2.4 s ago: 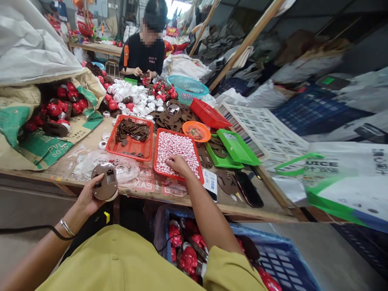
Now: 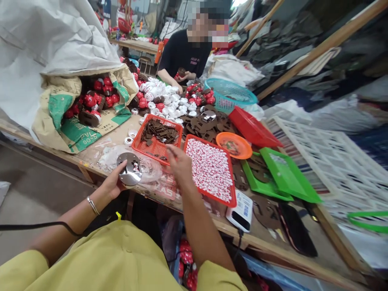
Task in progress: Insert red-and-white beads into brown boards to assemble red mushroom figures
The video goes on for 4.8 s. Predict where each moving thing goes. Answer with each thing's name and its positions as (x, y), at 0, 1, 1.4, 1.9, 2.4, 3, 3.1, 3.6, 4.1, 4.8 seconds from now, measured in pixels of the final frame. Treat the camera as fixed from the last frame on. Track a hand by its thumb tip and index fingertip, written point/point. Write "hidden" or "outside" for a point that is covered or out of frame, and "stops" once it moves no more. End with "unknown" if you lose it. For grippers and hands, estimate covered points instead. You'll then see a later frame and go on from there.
red mushroom figure with round brown base: (130, 169) (107, 163) (106, 164) (118, 165) (120, 164) (128, 175) (131, 174) (135, 174) stops
small bunch of red-and-white beads: (136, 167) (113, 159) (111, 159) (123, 162) (124, 161) (135, 172) (138, 173) (141, 172) (141, 171) (141, 169)
small bunch of red-and-white beads: hidden hidden hidden hidden hidden hidden hidden (173, 161) (140, 166) (129, 169)
left hand: (128, 161)/(132, 165) (103, 154)/(109, 155) (100, 155)/(108, 156) (108, 154)/(119, 157) (110, 153)/(122, 157) (122, 161)/(130, 166) (123, 160)/(132, 165) (130, 160)/(137, 166) (132, 159)/(141, 164) (129, 159)/(138, 166)
right hand: (165, 152)/(161, 147) (135, 158)/(133, 158) (138, 162)/(131, 159) (126, 156)/(120, 147) (130, 159)/(121, 153) (191, 165)/(190, 163) (192, 163)/(191, 163) (183, 153)/(176, 154) (140, 163)/(138, 156) (148, 163)/(143, 157)

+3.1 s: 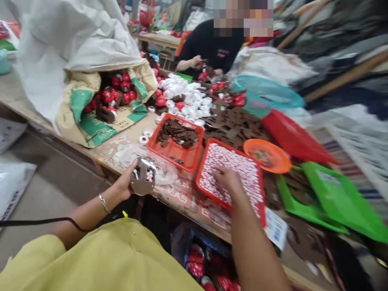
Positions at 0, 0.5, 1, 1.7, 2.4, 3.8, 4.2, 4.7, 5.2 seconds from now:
red mushroom figure with round brown base: (143, 176) (147, 176) (148, 176) (147, 174) (148, 174) (134, 168) (144, 178) (143, 172) (144, 167)
small bunch of red-and-white beads: (150, 175) (154, 175) (154, 174) (153, 172) (153, 172) (141, 169) (143, 168) (147, 167) (150, 166)
small bunch of red-and-white beads: hidden (191, 167) (153, 169) (141, 171) (142, 172) (127, 166) hidden hidden hidden
small brown cover plate: hidden hidden hidden hidden hidden (141, 160) (140, 174) (139, 169) (138, 165)
left hand: (136, 161)/(144, 167) (143, 161)/(150, 168) (145, 160)/(154, 167) (141, 160)/(150, 168) (141, 160)/(149, 169) (124, 154)/(137, 159) (136, 160)/(148, 166) (134, 158)/(146, 159) (138, 157)/(145, 160)
right hand: (212, 171)/(210, 171) (203, 160)/(194, 160) (153, 166)/(152, 158) (162, 167)/(158, 160) (168, 168)/(160, 162) (140, 160)/(141, 151) (142, 173)/(142, 168) (140, 173)/(138, 164) (182, 159)/(175, 148)

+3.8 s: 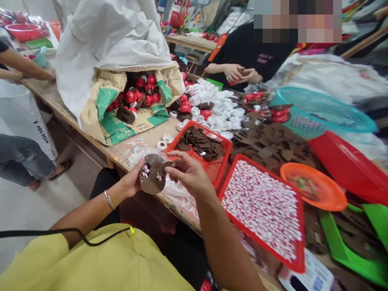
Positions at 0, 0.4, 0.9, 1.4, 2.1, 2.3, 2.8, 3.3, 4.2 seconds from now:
red mushroom figure with round brown base: (153, 174) (165, 188) (164, 181) (163, 175) (150, 162) (151, 161) (156, 168) (161, 177) (159, 176)
small bunch of red-and-white beads: (160, 176) (163, 176) (167, 176) (171, 176) (157, 161) (157, 159) (163, 168) hidden hidden
small brown cover plate: (164, 168) (162, 183) (159, 177) (157, 172) (145, 161) (145, 159) (149, 167) hidden hidden
small brown cover plate: hidden hidden hidden hidden hidden hidden (187, 162) (169, 178) (167, 176)
left hand: (144, 158)/(157, 165) (157, 167)/(169, 175) (155, 164)/(167, 167) (160, 164)/(166, 168) (149, 156)/(153, 158) (148, 154)/(151, 156) (154, 161)/(157, 161) (163, 169)/(164, 166) (160, 167)/(164, 167)
right hand: (164, 169)/(165, 159) (165, 183)/(164, 177) (161, 182)/(160, 171) (212, 175)/(203, 162) (190, 150)/(186, 148) (191, 153)/(188, 150) (194, 162)/(192, 158) (174, 176)/(171, 170) (177, 178)/(169, 167)

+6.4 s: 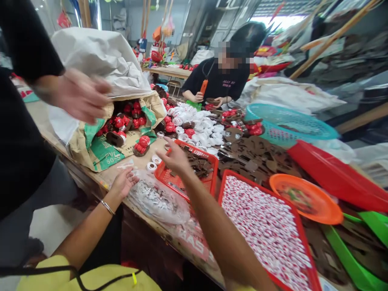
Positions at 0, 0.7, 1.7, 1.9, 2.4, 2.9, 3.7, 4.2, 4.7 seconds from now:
red mushroom figure with round brown base: (142, 146) (153, 156) (158, 220) (152, 207) (152, 206) (155, 235) (153, 210) stops
small bunch of red-and-white beads: hidden hidden hidden hidden hidden hidden (257, 221) (172, 206) (162, 208)
left hand: (131, 168)/(131, 168) (122, 164)/(133, 166) (150, 206)/(159, 201) (143, 199)/(150, 192) (141, 190)/(150, 188) (160, 230)/(163, 220) (151, 193)/(156, 201) stops
right hand: (148, 146)/(157, 135) (154, 155)/(152, 148) (171, 228)/(169, 204) (167, 230)/(174, 204) (147, 229)/(151, 215) (197, 213)/(184, 200) (256, 209)/(254, 210) (188, 196)/(174, 193) (164, 207)/(165, 191)

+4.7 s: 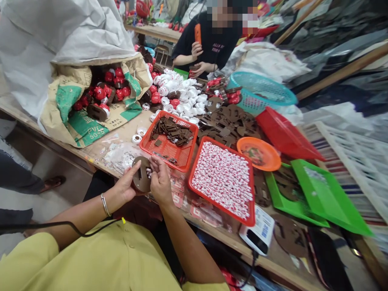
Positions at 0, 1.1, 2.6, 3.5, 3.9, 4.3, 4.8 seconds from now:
red mushroom figure with round brown base: (142, 175) (137, 171) (126, 165) (125, 159) (124, 162) (119, 161) (123, 162)
small bunch of red-and-white beads: (149, 172) (143, 170) (131, 163) hidden hidden (125, 159) (128, 159)
left hand: (140, 162)/(143, 166) (134, 160)/(136, 161) (119, 154)/(124, 157) (117, 153)/(123, 158) (116, 152)/(122, 155) (108, 150)/(118, 152) (114, 151)/(122, 153)
right hand: (150, 171)/(151, 157) (203, 172)/(201, 171) (153, 166)/(150, 165) (120, 161)/(116, 160) (125, 160)/(120, 158) (137, 162)/(133, 161) (136, 156)/(133, 154)

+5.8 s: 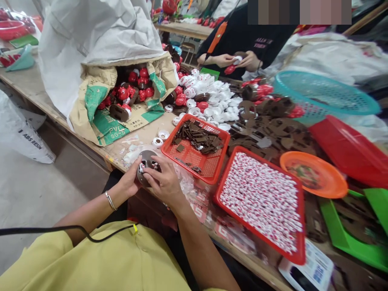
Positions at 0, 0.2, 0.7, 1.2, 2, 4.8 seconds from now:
red mushroom figure with round brown base: (148, 168) (148, 167) (150, 170) (152, 167) (154, 174) (140, 164)
small bunch of red-and-white beads: (141, 168) (141, 167) (142, 169) (144, 165) (146, 171) (133, 163)
small brown cover plate: hidden hidden hidden (199, 145) (169, 178) (147, 163)
left hand: (142, 157)/(148, 157) (142, 157)/(149, 158) (144, 160)/(150, 159) (144, 156)/(151, 159) (148, 162)/(155, 164) (134, 155)/(139, 154)
right hand: (147, 172)/(144, 168) (146, 175)/(143, 168) (215, 145)/(209, 141) (202, 144)/(199, 140) (174, 180)/(171, 178) (194, 174)/(190, 165)

